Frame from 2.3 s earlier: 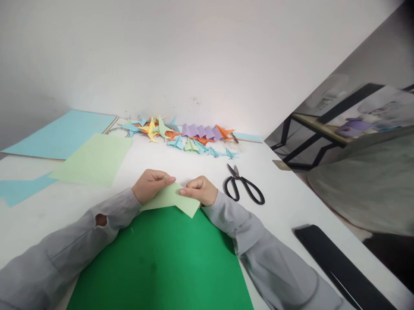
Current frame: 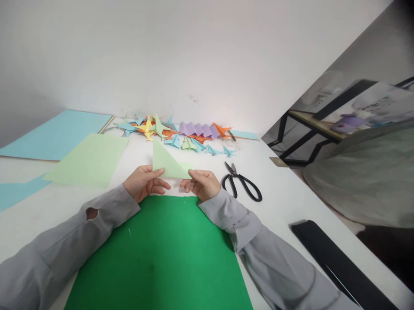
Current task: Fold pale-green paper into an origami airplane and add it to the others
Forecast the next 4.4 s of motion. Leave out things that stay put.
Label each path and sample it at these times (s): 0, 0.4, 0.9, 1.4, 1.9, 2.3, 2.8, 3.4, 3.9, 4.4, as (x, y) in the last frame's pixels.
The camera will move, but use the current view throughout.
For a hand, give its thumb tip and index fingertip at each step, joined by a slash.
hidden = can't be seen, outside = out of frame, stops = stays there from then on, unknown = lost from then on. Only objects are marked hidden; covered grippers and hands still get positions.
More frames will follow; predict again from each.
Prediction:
pale-green folded paper: (167, 164) (167, 166) (169, 167) (165, 167) (169, 167) (173, 164) (179, 177) (174, 198) (176, 200) (177, 201)
left hand: (165, 172)/(169, 171) (165, 173)/(168, 172) (166, 172)/(170, 170) (169, 176)/(169, 173) (174, 182)/(167, 156) (171, 173)/(175, 179) (178, 182)/(178, 199) (171, 173)/(172, 180) (173, 177)/(171, 182) (173, 182)/(171, 181)
right hand: (190, 171)/(190, 182) (190, 171)/(190, 182) (186, 177)/(183, 178) (186, 176)/(188, 184) (184, 179)/(180, 161) (190, 173)/(188, 158) (181, 177)/(186, 185) (172, 184)/(176, 194) (172, 187)/(172, 193) (173, 188)/(173, 194)

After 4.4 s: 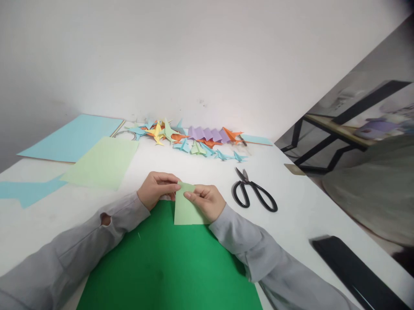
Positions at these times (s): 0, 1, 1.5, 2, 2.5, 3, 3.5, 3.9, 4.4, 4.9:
left hand: (184, 187)/(182, 186) (185, 185)/(180, 187) (181, 177)/(177, 188) (182, 190)/(181, 185) (182, 190)/(181, 184) (183, 187)/(183, 185) (182, 184)/(180, 184) (183, 184)/(178, 186) (182, 179)/(180, 186) (183, 186)/(178, 185)
right hand: (183, 193)/(183, 199) (183, 192)/(183, 200) (181, 192)/(180, 200) (190, 194)/(183, 191) (190, 194)/(183, 191) (187, 187)/(191, 204) (184, 188)/(193, 205) (181, 192)/(195, 204) (183, 188)/(188, 200) (184, 186)/(188, 199)

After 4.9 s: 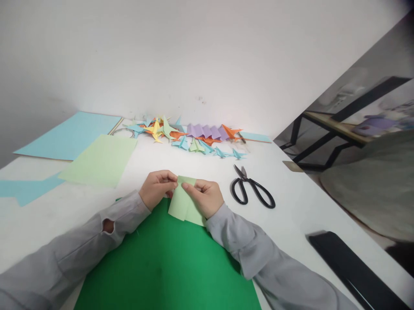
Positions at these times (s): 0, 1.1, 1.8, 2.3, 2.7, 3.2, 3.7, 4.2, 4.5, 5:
pale-green folded paper: (184, 202) (167, 230) (169, 227) (176, 218) (175, 216) (178, 215) (177, 213) (178, 207) (180, 188) (179, 198)
left hand: (181, 184)/(177, 182) (183, 203)/(179, 204) (185, 198)/(182, 202) (181, 196)/(176, 199) (183, 189)/(177, 198) (187, 195)/(179, 200) (184, 191)/(181, 196) (184, 192)/(175, 193) (185, 190)/(180, 186) (185, 190)/(182, 190)
right hand: (182, 184)/(187, 196) (181, 201)/(185, 201) (184, 198)/(186, 200) (191, 190)/(195, 191) (185, 192)/(188, 194) (184, 191)/(188, 194) (184, 190)/(188, 194) (187, 186)/(187, 187) (195, 177)/(194, 179) (187, 189)/(186, 190)

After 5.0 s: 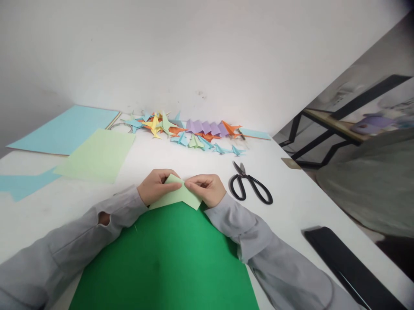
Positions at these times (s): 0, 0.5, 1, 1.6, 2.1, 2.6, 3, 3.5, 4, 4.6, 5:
pale-green folded paper: (177, 194) (176, 196) (176, 201) (177, 198) (178, 203) (174, 192) (172, 186) (173, 189) (175, 190) (173, 192) (170, 192)
left hand: (184, 185)/(180, 185) (183, 184)/(180, 187) (184, 189)/(179, 191) (182, 180)/(178, 184) (186, 186)/(179, 189) (179, 174)/(172, 177) (175, 169)/(168, 173) (176, 170)/(169, 175) (177, 172)/(166, 176) (180, 178)/(174, 178) (180, 179)/(177, 175)
right hand: (185, 185)/(184, 186) (182, 187)/(182, 189) (182, 191)/(184, 194) (185, 188)/(189, 191) (180, 191)/(185, 196) (188, 188)/(191, 192) (201, 186)/(200, 191) (199, 174)/(198, 186) (185, 185)/(200, 195) (182, 182)/(184, 188) (179, 181)/(177, 183)

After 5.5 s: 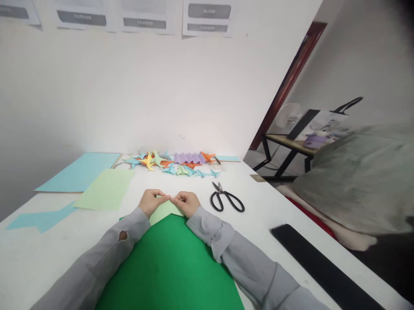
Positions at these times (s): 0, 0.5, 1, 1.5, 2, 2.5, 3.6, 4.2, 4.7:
pale-green folded paper: (166, 210) (165, 205) (166, 204) (173, 198) (175, 193) (176, 191) (169, 204) (169, 212) (175, 203)
left hand: (172, 199)/(167, 198) (166, 187)/(161, 196) (165, 187)/(157, 198) (172, 184)/(168, 192) (172, 189)/(171, 195) (173, 188)/(173, 197) (171, 189)/(173, 192) (179, 199)/(178, 201) (176, 191)/(172, 194)
right hand: (171, 199)/(176, 205) (174, 195)/(180, 204) (175, 193)/(178, 201) (181, 188)/(182, 197) (185, 186)/(184, 194) (186, 185)/(185, 194) (182, 193)/(189, 199) (176, 197)/(180, 202) (184, 190)/(187, 194)

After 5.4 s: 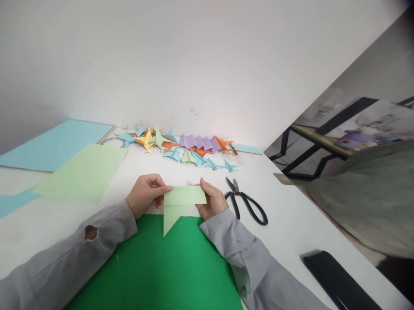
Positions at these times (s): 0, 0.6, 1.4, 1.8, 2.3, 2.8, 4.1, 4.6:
pale-green folded paper: (178, 201) (176, 203) (167, 219) (170, 214) (171, 206) (172, 203) (163, 203) (169, 215)
left hand: (175, 188)/(164, 189) (175, 188)/(162, 190) (179, 202)/(177, 205) (179, 198)/(173, 201) (173, 190)/(166, 192) (172, 188)/(162, 190) (167, 177)/(155, 186) (178, 201)/(173, 202)
right hand: (198, 177)/(200, 187) (193, 184)/(198, 193) (176, 202)/(178, 209) (180, 199)/(182, 204) (185, 192)/(187, 195) (190, 187)/(191, 191) (185, 192)/(191, 206) (178, 197)/(178, 206)

